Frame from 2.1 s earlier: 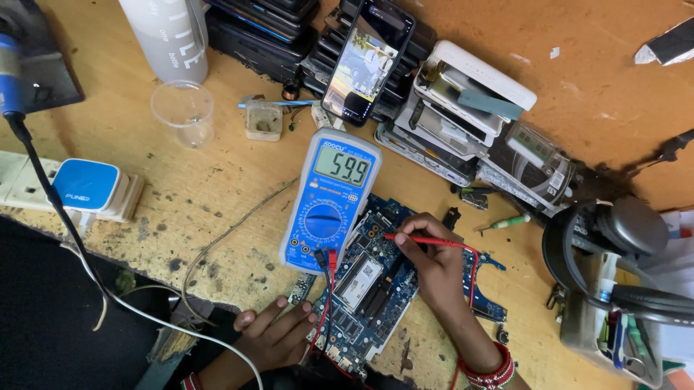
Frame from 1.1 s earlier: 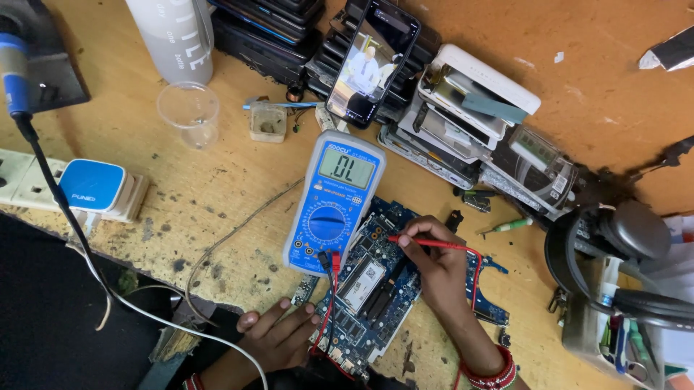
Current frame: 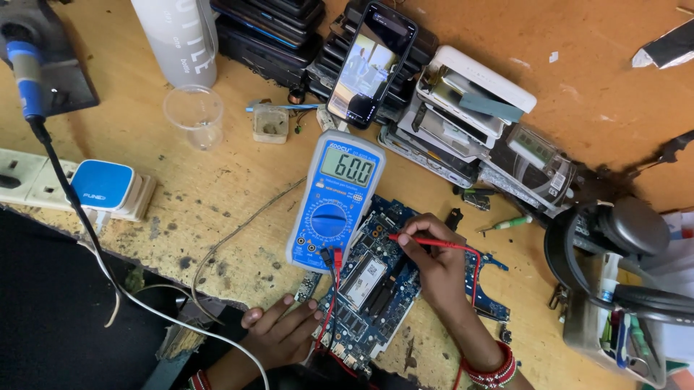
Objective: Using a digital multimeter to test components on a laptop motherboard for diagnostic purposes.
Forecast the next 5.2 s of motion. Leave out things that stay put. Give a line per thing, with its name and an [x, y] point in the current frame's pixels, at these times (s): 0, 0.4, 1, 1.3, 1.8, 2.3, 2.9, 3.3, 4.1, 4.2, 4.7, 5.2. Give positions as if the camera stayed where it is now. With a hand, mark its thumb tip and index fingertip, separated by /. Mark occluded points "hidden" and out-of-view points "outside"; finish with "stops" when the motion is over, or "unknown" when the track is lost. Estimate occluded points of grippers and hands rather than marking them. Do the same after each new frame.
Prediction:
red multimeter probe: [426, 241] [426, 240] [428, 238] [427, 239] [427, 241] [431, 239] [429, 253] [419, 270] [417, 266] stops
right hand: [398, 235]/[402, 240] [398, 236]/[401, 239] [399, 233]/[404, 236] [398, 234]/[403, 235] [399, 235]/[402, 237] [405, 230]/[404, 230] [398, 237]/[404, 241] [390, 250]/[399, 258] stops

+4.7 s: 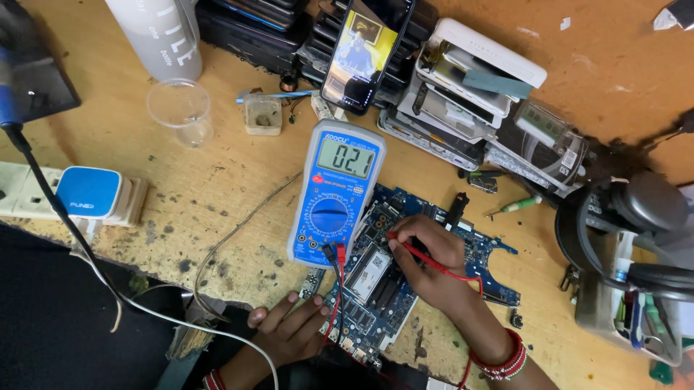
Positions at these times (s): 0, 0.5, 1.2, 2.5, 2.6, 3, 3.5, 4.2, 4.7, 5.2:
red multimeter probe: [421, 256] [420, 255] [418, 253] hidden hidden [490, 285] [475, 258] [467, 261] [462, 254] [464, 254]

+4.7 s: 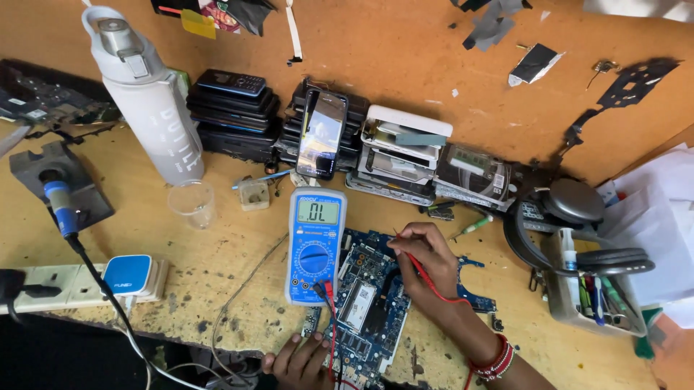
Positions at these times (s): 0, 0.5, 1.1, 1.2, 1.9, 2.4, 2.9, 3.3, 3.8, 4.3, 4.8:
red multimeter probe: [416, 263] [418, 263] [418, 266] [415, 265] [415, 263] [410, 258] [406, 264] [393, 267] [400, 257] [398, 260] [399, 265]
left hand: [321, 364]/[327, 343] [331, 368]/[326, 343] [328, 371]/[324, 345] [329, 368]/[324, 346] [326, 370]/[327, 345] [329, 352]/[327, 346] [327, 369]/[328, 348] [327, 366]/[324, 355] [335, 376]/[327, 352] stops
right hand: [398, 243]/[388, 241] [398, 241]/[388, 239] [398, 242]/[386, 241] [395, 246]/[383, 244] [395, 244]/[388, 239] [384, 250]/[387, 248] [379, 255]/[379, 250] [370, 262]/[372, 259] [377, 257]/[379, 255] [375, 260]/[381, 262] [374, 262]/[381, 266]

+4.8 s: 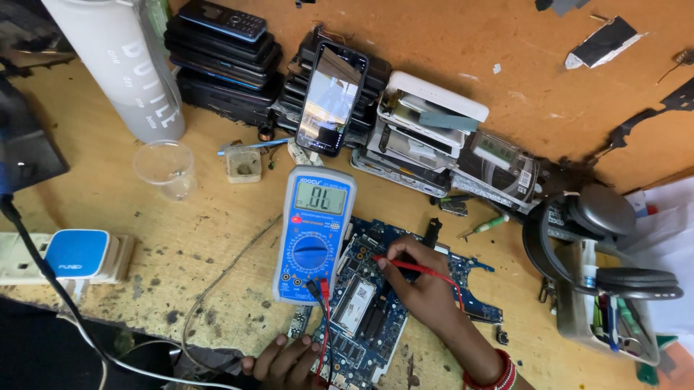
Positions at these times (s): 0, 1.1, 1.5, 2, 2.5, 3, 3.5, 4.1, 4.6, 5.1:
left hand: [319, 378]/[317, 347] [312, 373]/[317, 347] [317, 374]/[316, 346] [316, 372]/[317, 345] [316, 371]/[316, 346] [311, 364]/[317, 346] stops

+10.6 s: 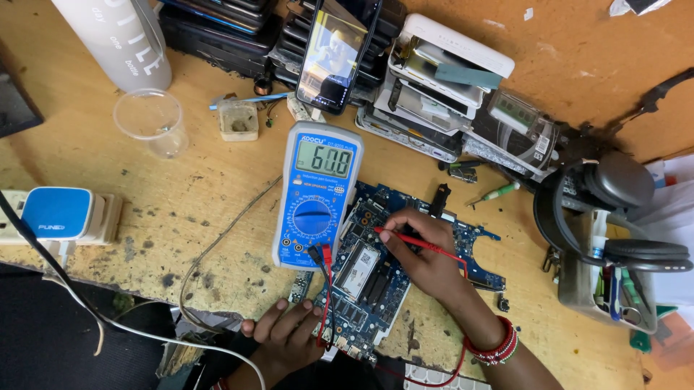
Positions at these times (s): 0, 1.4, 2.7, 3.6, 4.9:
red multimeter probe: [412, 241] [402, 249] [390, 264] stops
right hand: [381, 232]/[383, 234] [368, 246]/[368, 242] [360, 261]/[357, 261] stops

